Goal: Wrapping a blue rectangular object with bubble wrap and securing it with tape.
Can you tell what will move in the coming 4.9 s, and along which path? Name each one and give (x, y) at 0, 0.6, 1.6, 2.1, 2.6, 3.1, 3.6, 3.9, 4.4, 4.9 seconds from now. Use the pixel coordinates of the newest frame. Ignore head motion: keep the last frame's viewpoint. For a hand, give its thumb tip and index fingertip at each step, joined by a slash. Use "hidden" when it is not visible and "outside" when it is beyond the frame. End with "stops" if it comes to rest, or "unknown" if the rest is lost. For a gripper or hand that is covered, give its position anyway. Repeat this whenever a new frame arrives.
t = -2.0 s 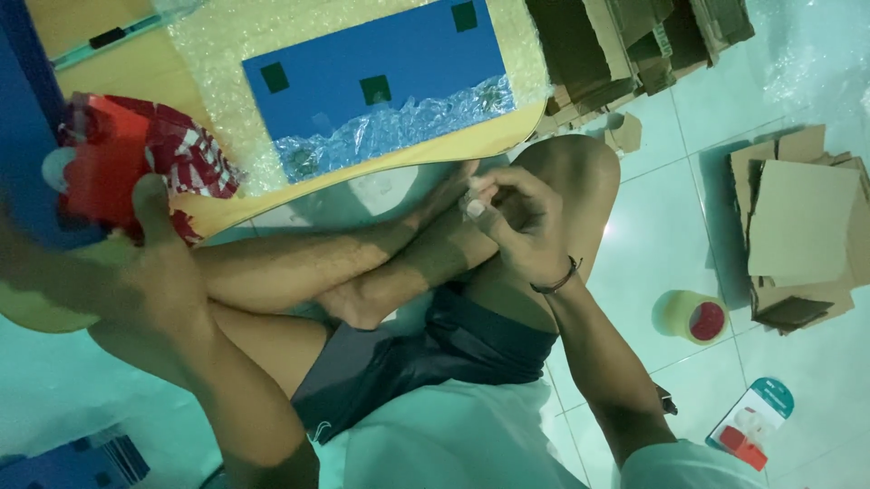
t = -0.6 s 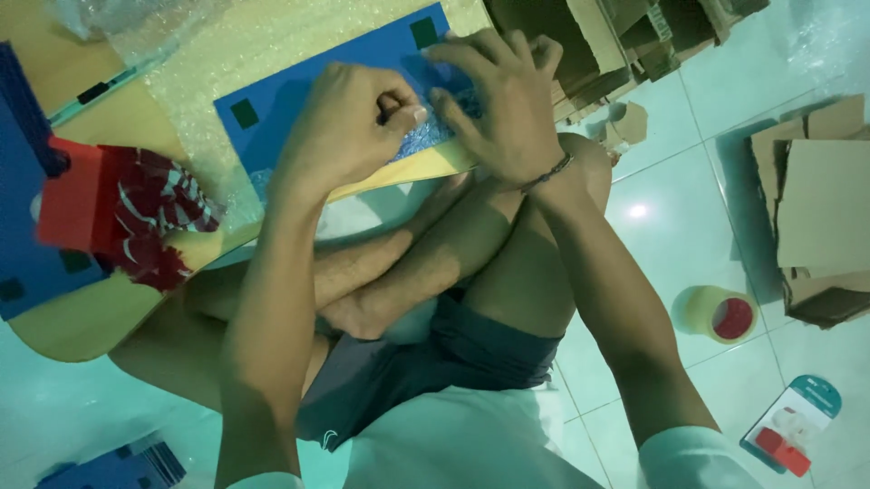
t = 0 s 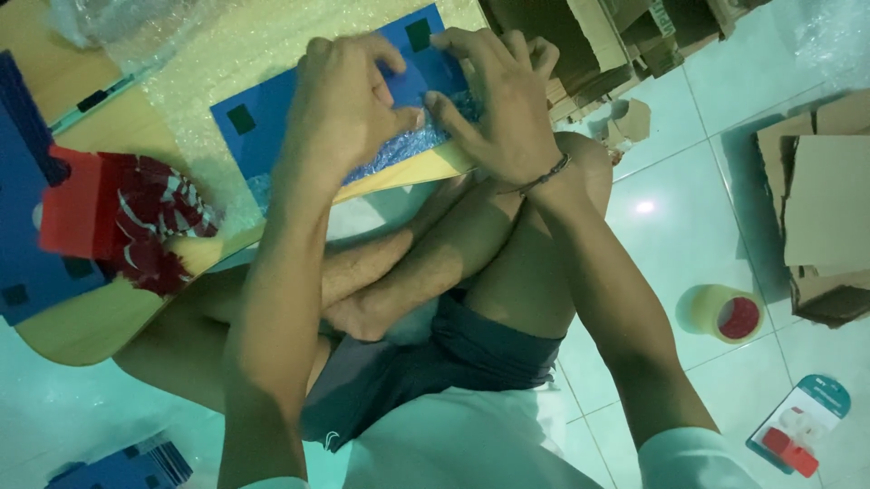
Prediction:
left hand: (410, 110)/(400, 65) (412, 83)/(390, 43) (414, 98)/(406, 63) (424, 83)/(401, 73) (411, 103)/(391, 83) (416, 89)/(390, 78) (406, 69)/(377, 70) (408, 91)/(383, 75) (405, 80)/(378, 63) (386, 74)/(361, 73)

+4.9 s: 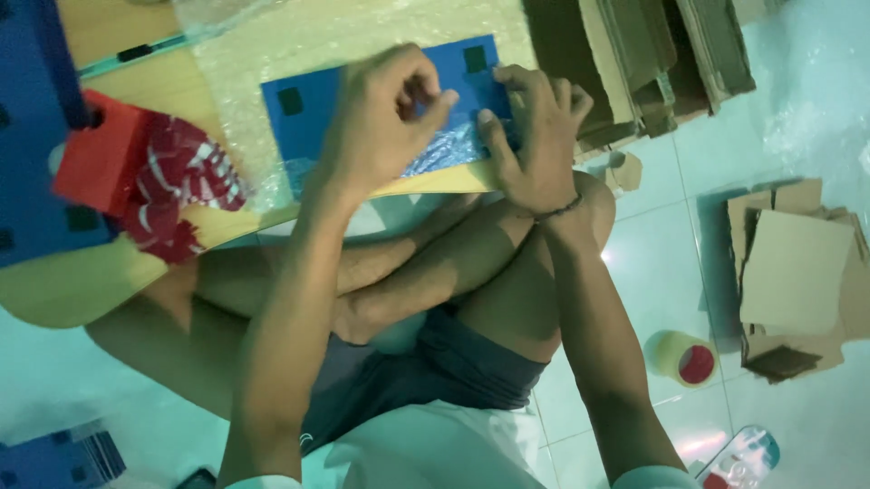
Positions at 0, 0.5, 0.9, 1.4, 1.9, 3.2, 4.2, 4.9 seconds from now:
left hand: (450, 100)/(434, 96) (353, 300)/(339, 305) (360, 324)/(354, 323) (369, 285)/(362, 265) (363, 201)/(332, 150) (354, 186)/(326, 139) stops
right hand: (482, 119)/(496, 73) (442, 107)/(470, 57) (449, 109)/(455, 53) (424, 154)/(397, 85) (444, 192)/(444, 95) (415, 187)/(394, 97) (421, 187)/(398, 110) (424, 188)/(400, 105)

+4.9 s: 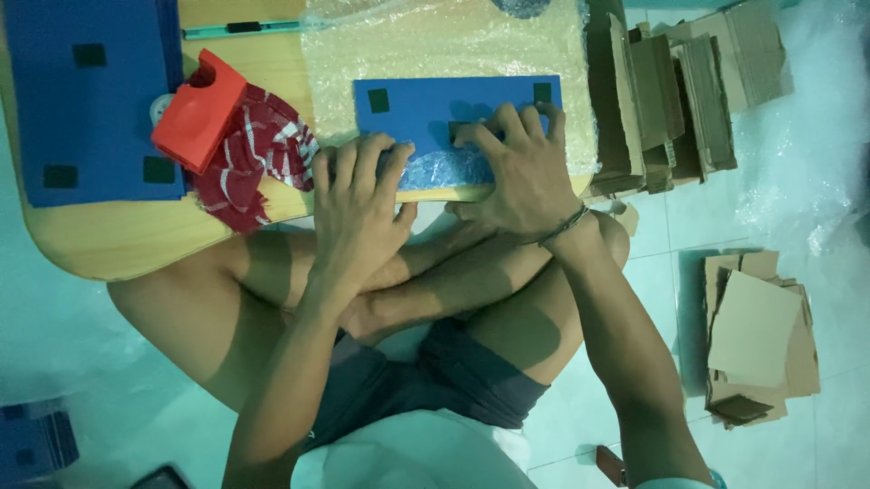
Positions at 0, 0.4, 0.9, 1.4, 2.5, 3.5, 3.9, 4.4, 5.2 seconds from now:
blue rectangular panel: (458, 133) (458, 133) (458, 133) (458, 133) (458, 133) (458, 135) (470, 163) (496, 210) (515, 205)
bubble wrap sheet: (449, 65) (449, 65) (449, 65) (449, 65) (449, 65) (456, 51) (474, 74) (510, 113) (527, 111)
left hand: (409, 192)/(409, 147) (410, 192)/(409, 146) (408, 189)/(417, 145) (405, 187)/(412, 148) (410, 186)/(416, 148) (424, 226)/(425, 172) (429, 231)/(428, 193) (415, 246)/(420, 220) (385, 195)/(399, 174)
right hand: (465, 215)/(466, 138) (462, 214)/(462, 127) (445, 210)/(455, 141) (444, 203)/(462, 147) (461, 195)/(459, 144) (507, 216)/(519, 171) (536, 221)/(530, 218) (556, 269)/(557, 269) (614, 233)/(612, 226)

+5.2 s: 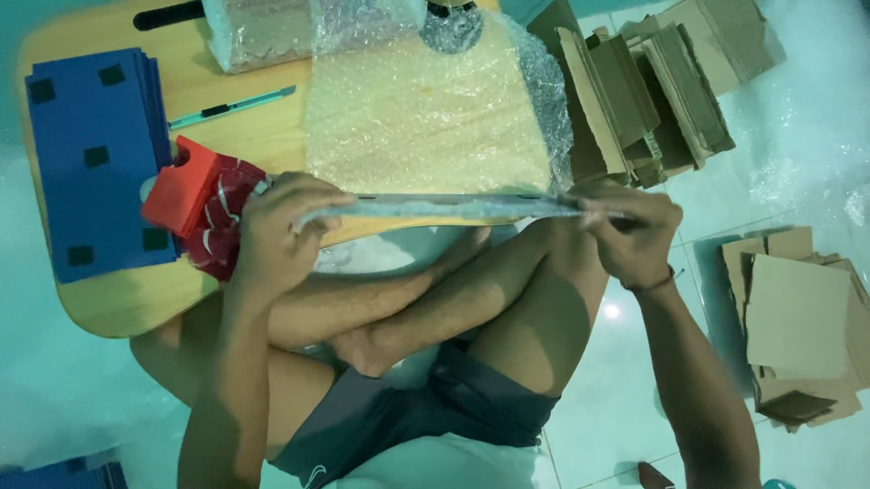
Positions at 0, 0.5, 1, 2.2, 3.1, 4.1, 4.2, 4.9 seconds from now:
blue rectangular panel: (449, 205) (438, 159) (434, 188) (439, 197) (418, 190) (430, 210) stops
bubble wrap sheet: (435, 120) (431, 115) (424, 142) (434, 155) (416, 188) (423, 206) stops
left hand: (336, 220)/(350, 200) (313, 108)/(332, 140) (329, 148)/(325, 154) (380, 160)/(359, 52) (355, 189)/(340, 198) (406, 274)/(391, 215) (420, 272)/(422, 199) (422, 265)/(418, 228)
right hand: (577, 213)/(578, 207) (554, 123)/(557, 137) (543, 143)/(539, 126) (492, 164)/(472, 65) (479, 205)/(478, 177) (477, 265)/(487, 235) (463, 252)/(480, 216) (455, 268)/(465, 196)

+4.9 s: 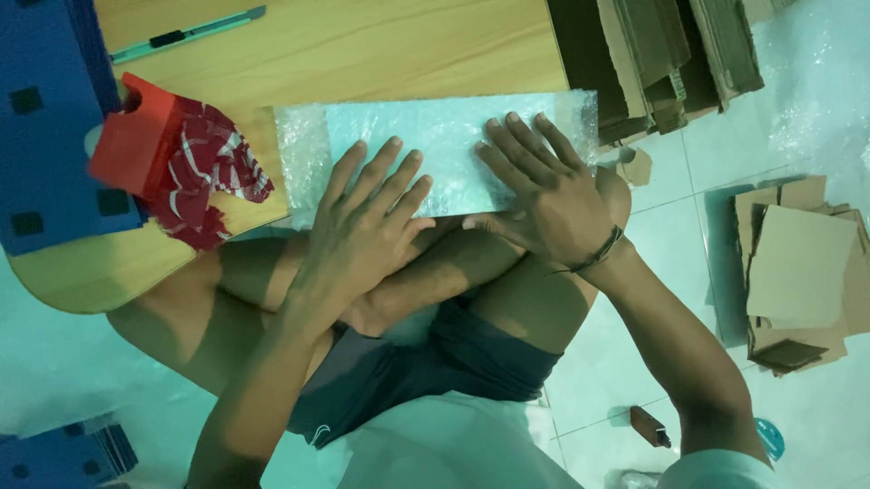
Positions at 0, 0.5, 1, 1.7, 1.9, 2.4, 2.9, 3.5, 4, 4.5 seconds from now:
left hand: (430, 221)/(426, 180) (416, 214)/(427, 173) (410, 215)/(426, 176) (416, 194)/(437, 186) (421, 190)/(434, 193) (408, 193)/(415, 186) (387, 207)/(382, 197) (429, 221)/(413, 202) (518, 229)/(510, 225) (522, 207)/(512, 216)
right hand: (466, 224)/(480, 143) (468, 212)/(483, 167) (470, 216)/(492, 181) (482, 190)/(490, 184) (475, 201)/(487, 188) (500, 219)/(519, 204) (499, 221)/(516, 193) (508, 203)/(516, 200) (511, 229)/(516, 209) (505, 216)/(514, 209)

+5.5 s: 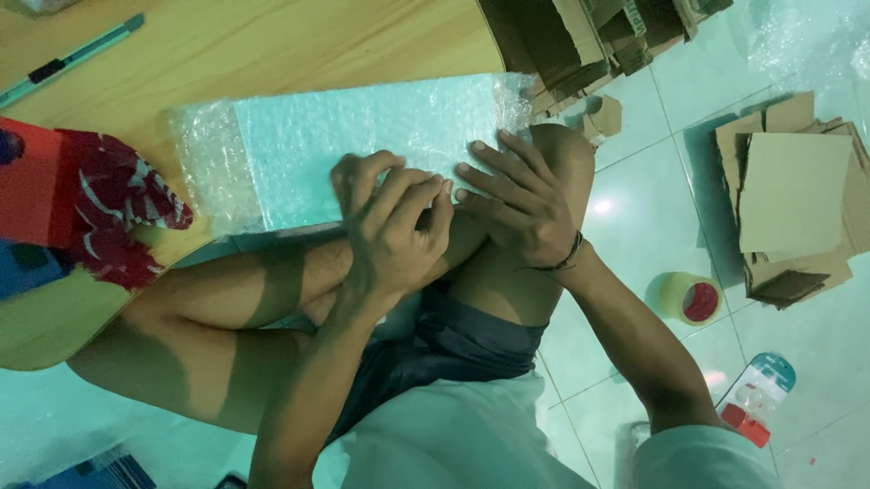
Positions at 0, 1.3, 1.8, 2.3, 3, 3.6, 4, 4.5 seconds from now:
blue rectangular panel: (375, 151) (374, 146) (371, 144) (367, 140) (357, 96) (352, 94) (333, 94) (345, 107)
bubble wrap sheet: (362, 151) (360, 146) (360, 144) (355, 141) (348, 96) (345, 94) (325, 94) (340, 106)
left hand: (451, 179)/(445, 184) (459, 188)/(454, 190) (435, 182)/(430, 179) (358, 246)/(348, 225) (335, 173)/(337, 179) (355, 204)/(342, 196) (345, 290)/(358, 253) (280, 154)/(276, 145)
right hand: (455, 201)/(454, 193) (454, 192)/(463, 191) (454, 191)/(455, 192) (450, 194)/(451, 190) (437, 156)/(443, 163) (432, 170)/(444, 159) (408, 202)/(432, 209) (312, 167)/(305, 143)

